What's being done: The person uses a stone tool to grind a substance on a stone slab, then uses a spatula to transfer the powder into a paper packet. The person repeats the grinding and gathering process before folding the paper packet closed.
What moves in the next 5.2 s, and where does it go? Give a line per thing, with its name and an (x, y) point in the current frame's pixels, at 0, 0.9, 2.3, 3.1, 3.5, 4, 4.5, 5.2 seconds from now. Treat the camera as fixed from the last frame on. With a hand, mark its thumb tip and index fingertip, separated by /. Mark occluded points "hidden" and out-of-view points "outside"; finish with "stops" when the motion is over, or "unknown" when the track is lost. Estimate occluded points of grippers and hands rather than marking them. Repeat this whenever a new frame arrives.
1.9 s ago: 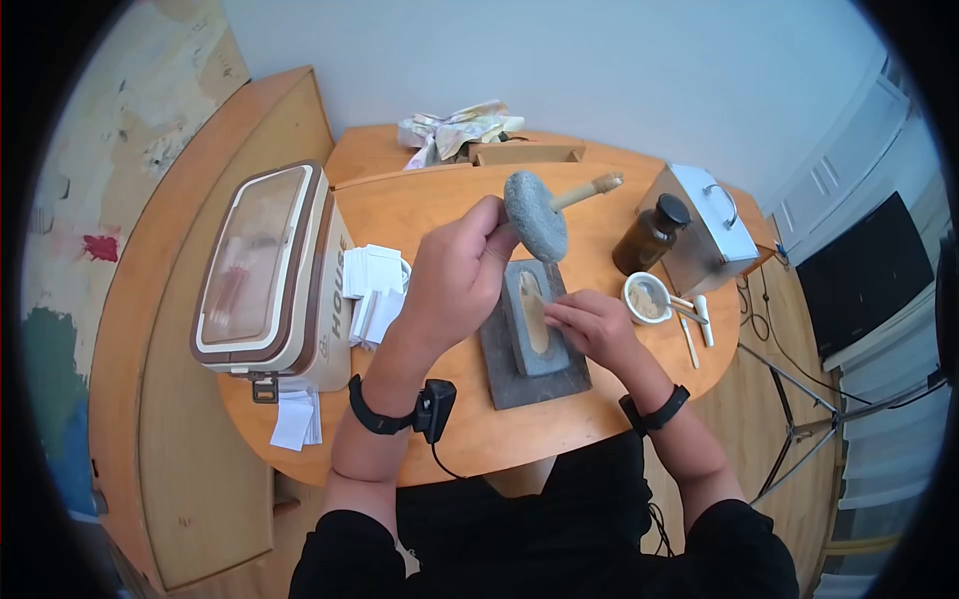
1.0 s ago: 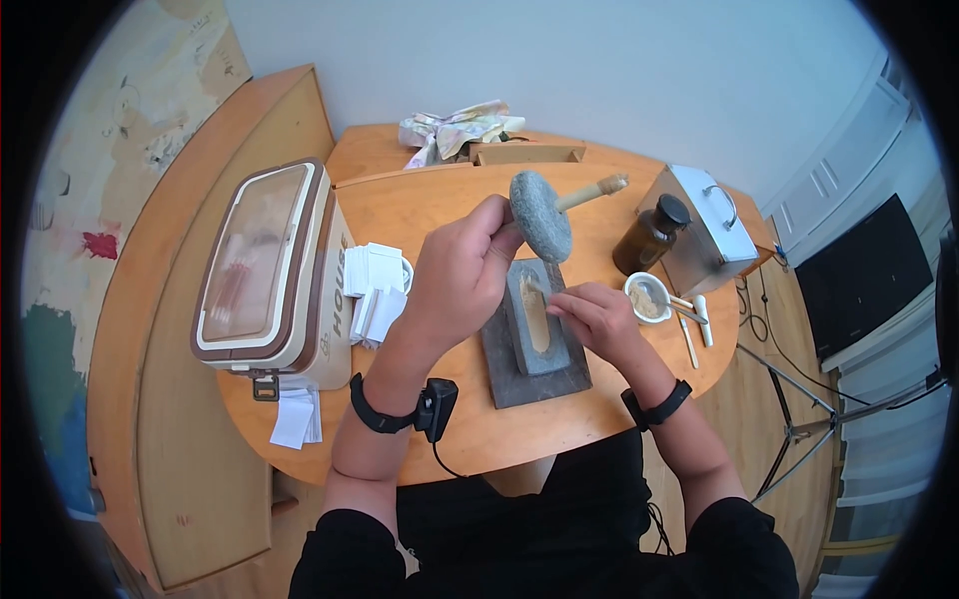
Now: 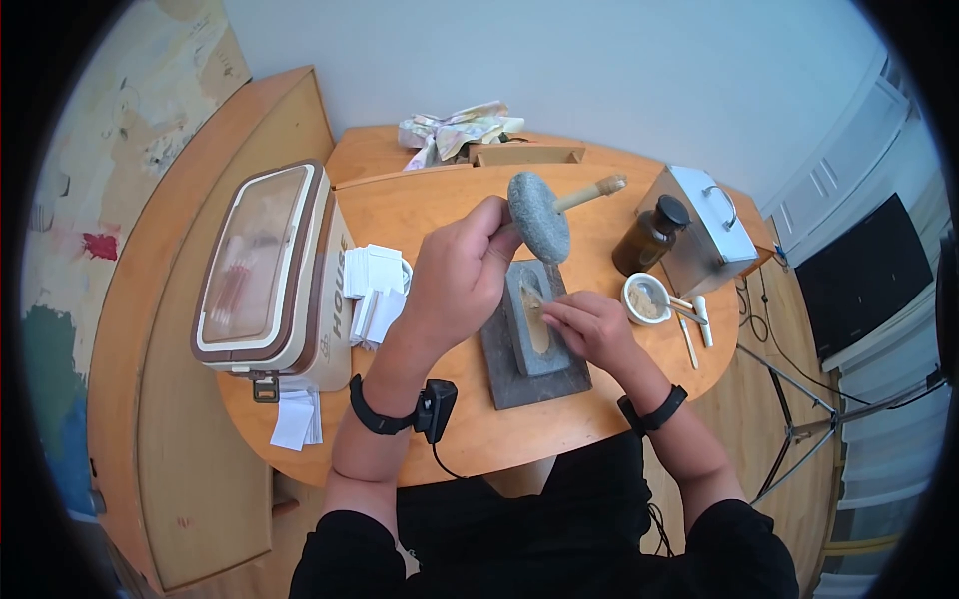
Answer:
right hand: (550, 314)/(551, 304) (549, 314)/(549, 301) (551, 319)/(554, 308) (544, 323)/(546, 315) (544, 315)/(547, 306) (546, 323)/(546, 314) (551, 326)/(553, 317) (548, 334)/(553, 327)

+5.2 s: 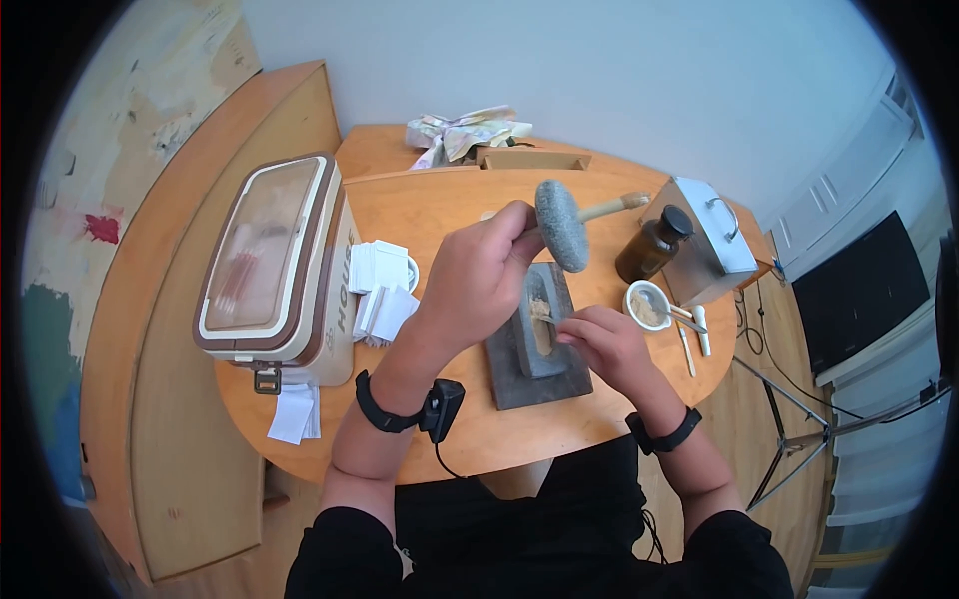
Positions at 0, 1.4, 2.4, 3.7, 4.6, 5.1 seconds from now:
small metal spatula: (547, 320) (562, 359) (570, 356) (568, 351) (564, 347) (558, 334)
left hand: (530, 241)/(529, 235) (535, 240)/(533, 237) (537, 242)/(538, 243) (535, 247)/(547, 232) (537, 248)/(545, 236) (552, 244)/(548, 251)
right hand: (558, 339)/(563, 332) (573, 368)/(578, 358) (582, 363)/(585, 352) (576, 364)/(584, 354) (571, 365)/(579, 356) (568, 356)/(574, 346)

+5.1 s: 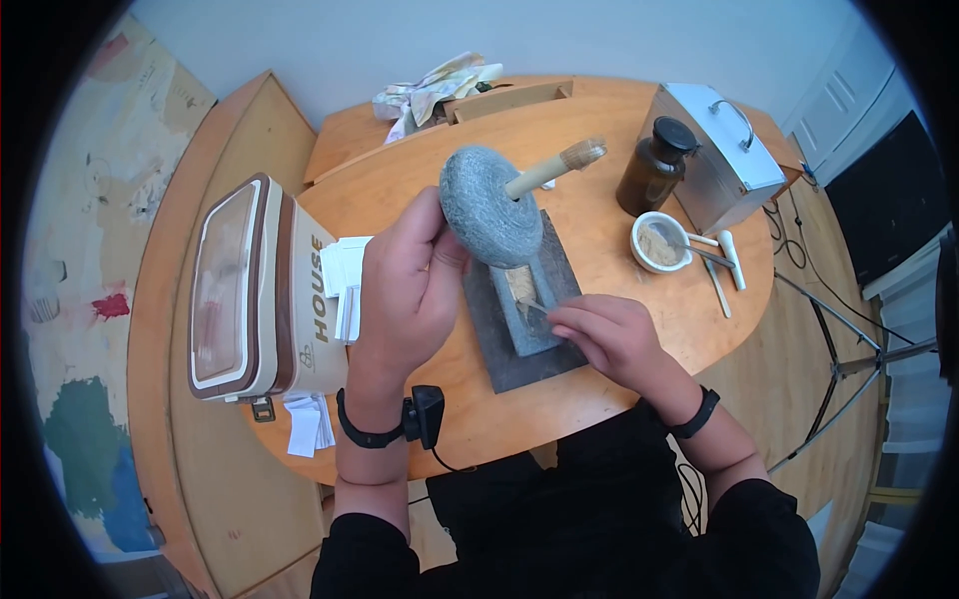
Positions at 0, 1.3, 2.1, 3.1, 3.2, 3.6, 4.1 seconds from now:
small metal spatula: (536, 307) (535, 301) (527, 289) (525, 270) (521, 277) stops
left hand: (466, 215)/(470, 223) (461, 216)/(471, 214) (460, 217)/(470, 217) (457, 216)/(468, 217) (457, 215)/(468, 217) (453, 224)/(470, 198) (445, 221)/(463, 196)
right hand: (553, 332)/(557, 319) (556, 314)/(557, 306) (548, 317)/(546, 303) (546, 298)/(543, 285) (542, 298)/(539, 286) (543, 299)/(538, 286) (539, 293)/(532, 280)

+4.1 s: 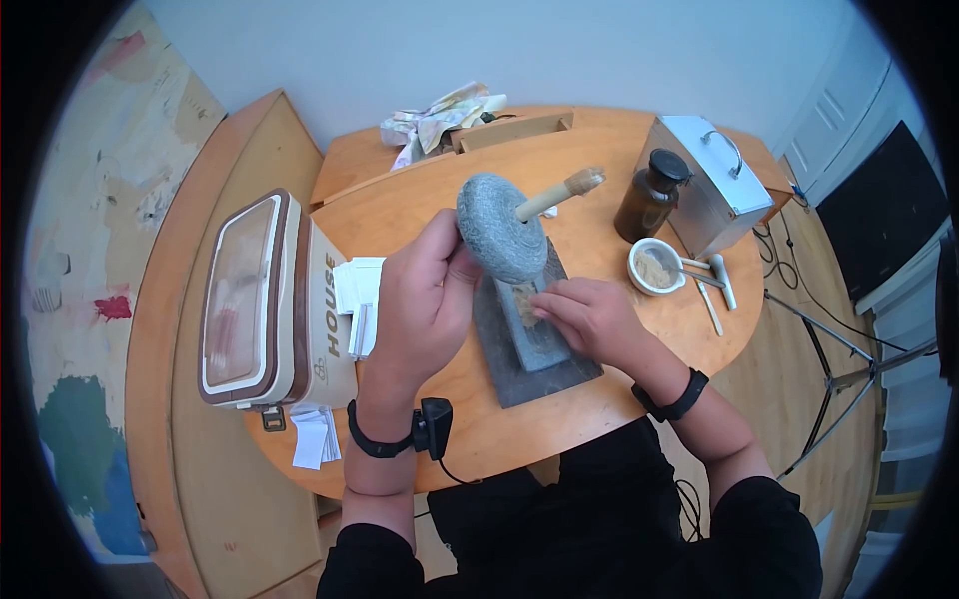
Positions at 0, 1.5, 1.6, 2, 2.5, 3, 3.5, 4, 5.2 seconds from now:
stone grinding wheel with wooden axle: (502, 228) (502, 226) (500, 226) (501, 226) (507, 228) (509, 229) (528, 238) (512, 267) (526, 288)
small metal spatula: (524, 295) (533, 308) (545, 331) (541, 326) (538, 319) (553, 310) (631, 302) (617, 308) (617, 308)
left hand: (471, 242)/(485, 221) (475, 246)/(470, 245) (473, 245)/(469, 246) (473, 248)/(473, 245) (477, 248)/(477, 245) (479, 248)/(482, 245) (503, 251)/(501, 260) (496, 280)/(491, 280) (502, 305)/(496, 295)
right hand: (546, 312)/(540, 299) (549, 324)/(550, 317) (555, 335)/(556, 329) (555, 333)/(555, 327) (554, 335)/(555, 331) (589, 330)/(584, 321) (655, 311)/(649, 304) (627, 273)/(624, 254) (562, 283)/(561, 278)

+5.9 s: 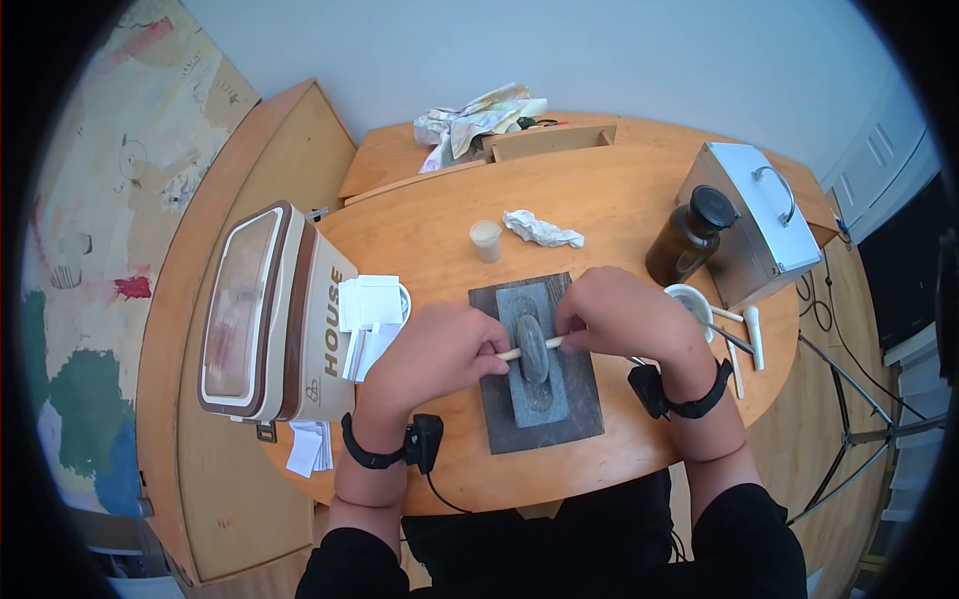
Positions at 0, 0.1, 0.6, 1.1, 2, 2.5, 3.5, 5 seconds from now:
stone grinding wheel with wooden axle: (532, 347) (530, 338) (529, 341) (530, 346) (531, 353) (527, 334) (530, 339) (526, 324)
left hand: (501, 367)/(496, 356) (499, 358)/(495, 345) (498, 359)/(494, 346) (500, 362)/(496, 346) (504, 372)/(500, 356) (501, 353)/(496, 338) (505, 357)/(501, 342) (500, 339)/(497, 324)
right hand: (574, 348)/(574, 338) (570, 338)/(571, 330) (570, 342)/(567, 331) (573, 351)/(571, 339) (574, 356)/(572, 344) (570, 332)/(569, 324) (572, 340)/(572, 329) (570, 325)/(568, 318)

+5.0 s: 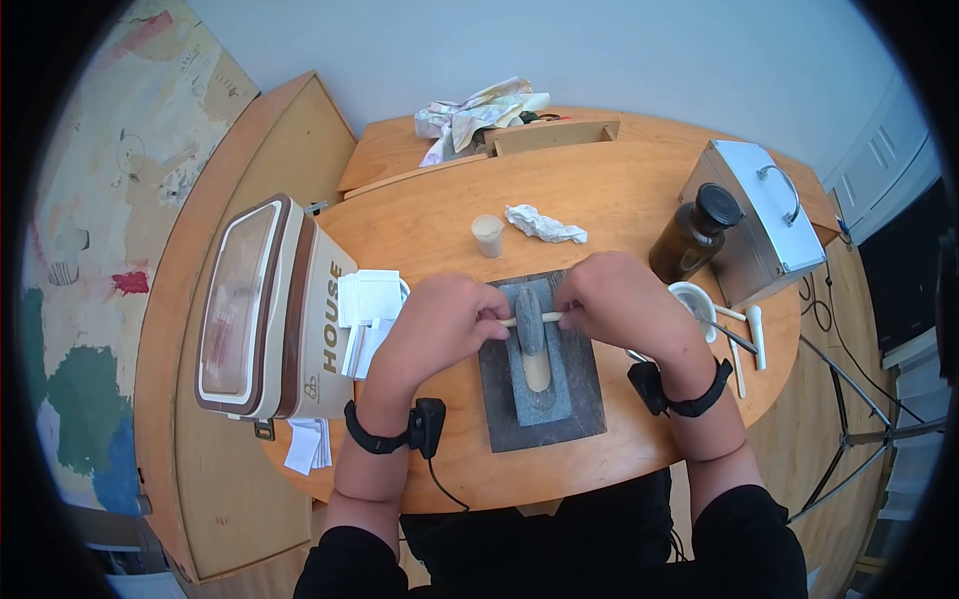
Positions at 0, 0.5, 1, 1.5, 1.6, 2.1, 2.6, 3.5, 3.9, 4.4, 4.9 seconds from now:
stone grinding wheel with wooden axle: (529, 320) (535, 345) (527, 326) (532, 348) (535, 359) (529, 320) (538, 366) (536, 365) (532, 333) (535, 361) (529, 328)
left hand: (503, 335)/(500, 321) (507, 362)/(505, 345) (500, 339)/(497, 326) (504, 362)/(500, 346) (504, 372)/(500, 355) (499, 334)/(497, 324) (510, 383)/(505, 364) (509, 381)/(505, 363) (507, 351)/(502, 337) (509, 375)/(505, 358) (505, 342)/(501, 327)
right hand: (574, 323)/(572, 315) (578, 345)/(576, 334) (571, 329)/(571, 322) (579, 343)/(576, 335) (581, 353)/(578, 346) (571, 317)/(572, 313) (584, 361)/(583, 355) (581, 358)/(579, 351) (577, 334)/(577, 328) (580, 356)/(582, 348) (574, 331)/(574, 325)

